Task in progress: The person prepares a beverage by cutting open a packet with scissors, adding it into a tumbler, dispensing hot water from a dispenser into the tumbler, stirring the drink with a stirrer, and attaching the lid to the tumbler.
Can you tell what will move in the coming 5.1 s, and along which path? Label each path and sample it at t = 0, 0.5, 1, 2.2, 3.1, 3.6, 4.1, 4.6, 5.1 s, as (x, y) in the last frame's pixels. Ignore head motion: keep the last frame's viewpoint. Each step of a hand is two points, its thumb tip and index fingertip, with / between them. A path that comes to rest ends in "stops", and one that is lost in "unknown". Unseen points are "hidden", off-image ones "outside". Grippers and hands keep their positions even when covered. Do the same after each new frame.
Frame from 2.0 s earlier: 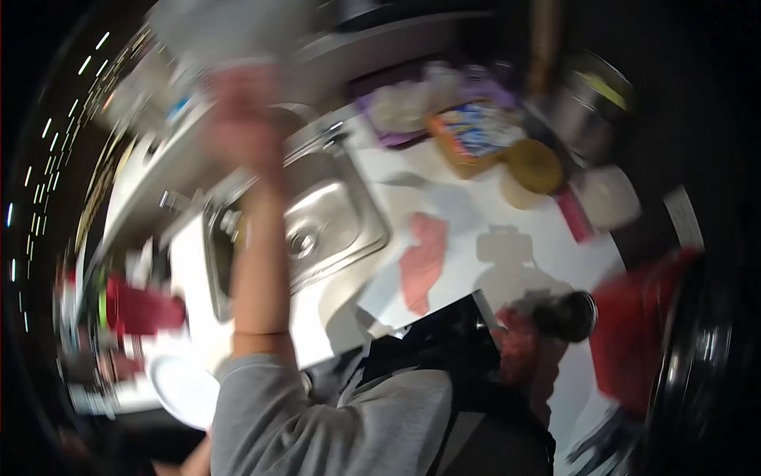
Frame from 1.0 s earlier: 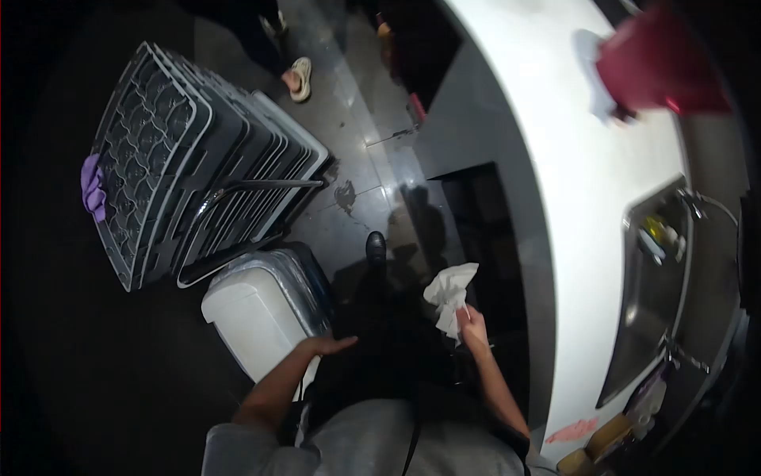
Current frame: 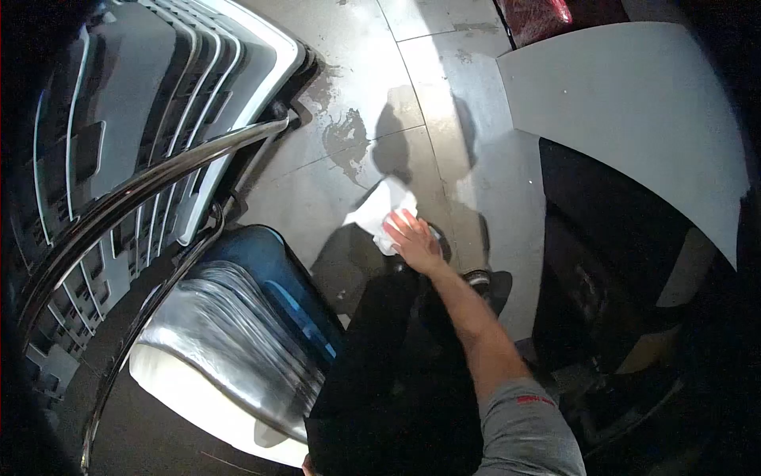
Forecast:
white paper towel: (383, 212) (436, 277) (490, 282) (443, 326) hidden hidden hidden hidden hidden
left hand: outside/(319, 454) outside/(316, 455) (342, 475)/(300, 453) outside/(334, 456) outside outside unknown
right hand: (406, 234)/(394, 218) (437, 309)/(434, 288) (464, 280)/(485, 277) (466, 316)/(460, 300) outside/(533, 462) outside unknown

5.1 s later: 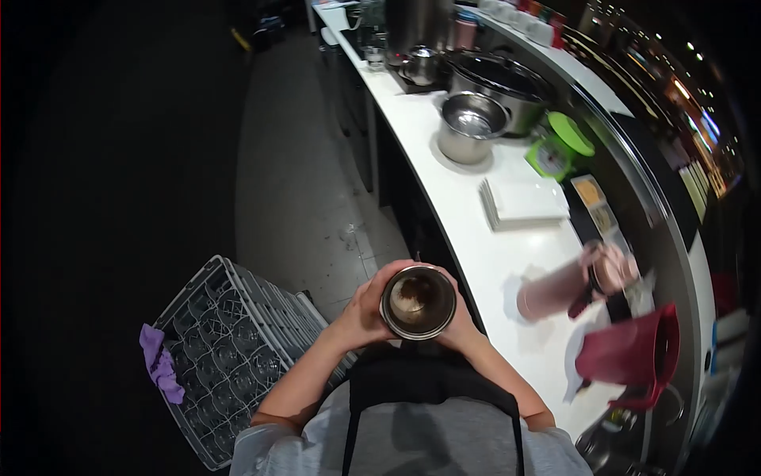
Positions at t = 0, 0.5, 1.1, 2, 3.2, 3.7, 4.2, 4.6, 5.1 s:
black steel tumbler: (417, 302) (283, 161) (294, 76) (360, 41) (368, 46) stops
long metal stirring spoon: hidden hidden hidden (377, 71) (375, 48) (372, 37) stops
black dispenser tap lever: hidden hidden (374, 39) (374, 39) (369, 22) stops
left hand: (417, 330)/(408, 260) (300, 178)/(272, 149) (300, 87)/(289, 70) (355, 48)/(364, 37) (368, 22)/(371, 20) stops
right hand: (406, 319)/(424, 266) (349, 144)/(366, 106) (358, 60)/(386, 52) (369, 69)/(387, 68) (378, 49)/(380, 49) (375, 38)/(378, 39) (367, 42)/(369, 40) stops

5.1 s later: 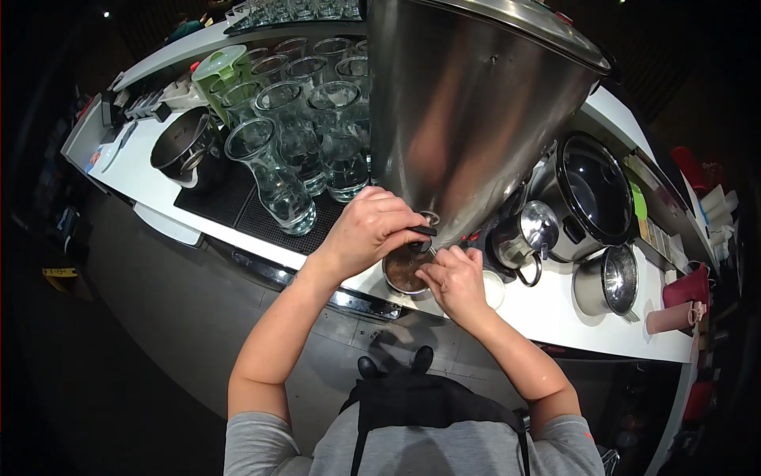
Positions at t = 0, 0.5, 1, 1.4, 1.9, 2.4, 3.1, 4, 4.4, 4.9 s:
black steel tumbler: (407, 269) (407, 269) (407, 269) (407, 269) (407, 269) (407, 269) (411, 303) (413, 306) (413, 292) (418, 276)
long metal stirring spoon: (429, 257) (427, 259) (430, 261) (430, 260) (431, 261) (423, 278) (424, 308) (441, 307) (441, 304) (430, 285)
black dispenser tap lever: (421, 232) (422, 231) (423, 230) (423, 228) (422, 232) (415, 251) stops
right hand: (423, 276)/(430, 276) (421, 273)/(428, 275) (425, 271)/(431, 274) (424, 271)/(432, 274) (429, 273)/(435, 277) (424, 284)/(425, 279) (435, 309)/(441, 308) (460, 319)/(457, 312) (447, 307)/(458, 305) (441, 292)/(447, 292)

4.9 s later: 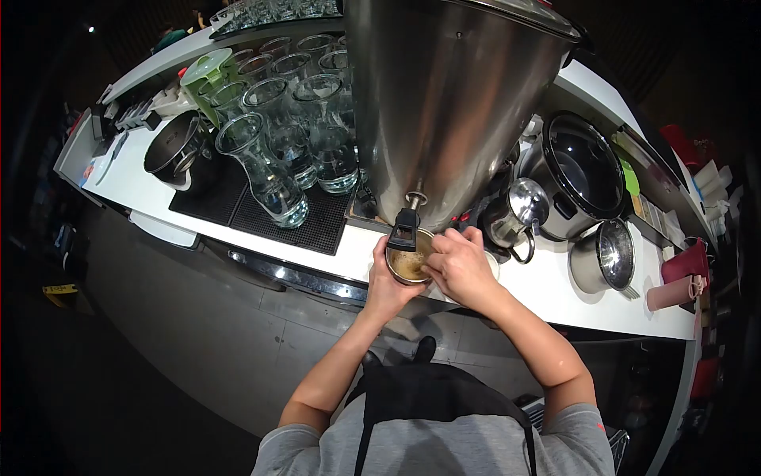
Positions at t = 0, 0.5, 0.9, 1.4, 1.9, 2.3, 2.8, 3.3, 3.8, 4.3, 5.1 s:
black steel tumbler: (410, 257) (405, 249) (408, 248) (408, 248) (404, 250) (386, 306) (277, 364) (181, 365) (131, 330) (101, 321) (90, 272)
long metal stirring spoon: (422, 264) (422, 230) (425, 227) (420, 254) (365, 294) (321, 325) (272, 359) (176, 348) (124, 323) (92, 314) (81, 265)
left hand: (427, 281)/(389, 236) (424, 281)/(377, 220) (399, 245)/(399, 222) (399, 232)/(399, 214) (425, 278)/(383, 230) (412, 326)/(371, 282) (304, 379)/(253, 349) (200, 375)/(163, 358) (143, 331)/(123, 327) (109, 326)/(94, 318) (95, 275)/(86, 270)
right hand: (434, 270)/(440, 270) (427, 251)/(430, 252) (430, 250)/(432, 250) (431, 256)/(435, 258) (428, 260)/(431, 260) (401, 306)/(401, 305) (277, 355)/(276, 353) (173, 332)/(181, 331) (123, 321)/(122, 318) (92, 311)/(93, 309) (83, 262)/(82, 259)

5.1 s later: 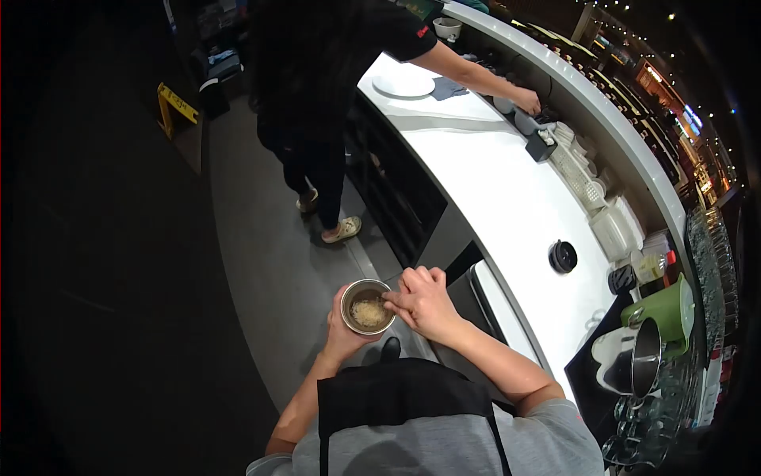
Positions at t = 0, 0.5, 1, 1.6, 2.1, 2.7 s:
black steel tumbler: (369, 307) (355, 266) (241, 234) (181, 207) (182, 182) (180, 124)
long metal stirring spoon: (382, 301) (366, 282) (253, 247) hidden hidden hidden
black tumbler lid: (562, 256) (561, 256) (452, 195) (216, 155) (173, 165) (177, 99)
left hand: (386, 330)/(353, 284) (367, 292)/(336, 241) (256, 258)/(233, 215) (191, 223)/(178, 197) (191, 192)/(178, 170) (191, 128)/(181, 114)
right hand: (395, 306)/(395, 294) (554, 268)/(571, 242) (450, 196)/(467, 167) (217, 150)/(230, 139) (176, 181)/(181, 152) (178, 106)/(178, 92)

